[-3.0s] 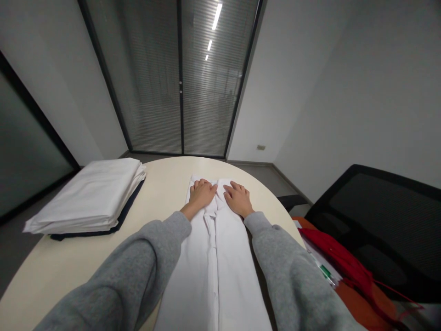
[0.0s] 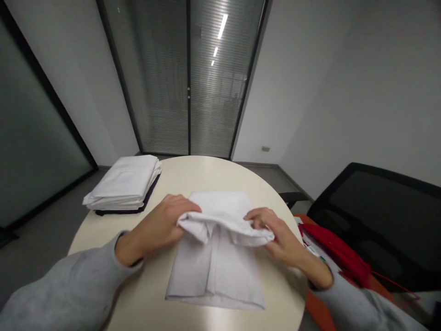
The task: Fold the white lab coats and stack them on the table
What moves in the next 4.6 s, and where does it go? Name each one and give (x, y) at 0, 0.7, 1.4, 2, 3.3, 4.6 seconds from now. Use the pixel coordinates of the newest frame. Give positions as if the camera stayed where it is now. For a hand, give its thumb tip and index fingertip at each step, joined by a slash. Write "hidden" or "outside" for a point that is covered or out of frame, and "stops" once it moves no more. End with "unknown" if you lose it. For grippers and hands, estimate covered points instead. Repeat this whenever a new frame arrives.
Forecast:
white lab coat: (219, 244) (220, 262) (220, 258) (221, 260) (217, 258) (215, 239)
left hand: (190, 220)/(201, 217) (176, 304)/(197, 289) (195, 296)/(203, 296) (207, 272)/(220, 252) (201, 212)/(191, 200) (195, 202)/(193, 191)
right hand: (257, 234)/(258, 234) (265, 303)/(253, 292) (259, 309)/(247, 297) (257, 291)/(238, 275) (236, 211)/(235, 202) unknown

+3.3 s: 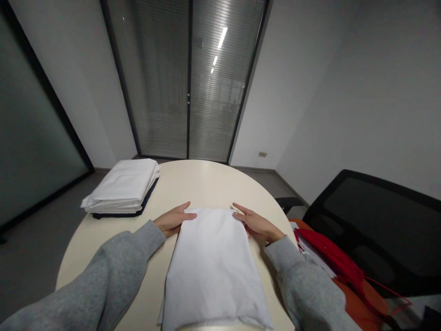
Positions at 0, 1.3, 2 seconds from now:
white lab coat: (214, 262) (212, 243) (217, 242)
left hand: (199, 216)/(188, 204) (192, 206)/(191, 195) (221, 302)/(234, 266)

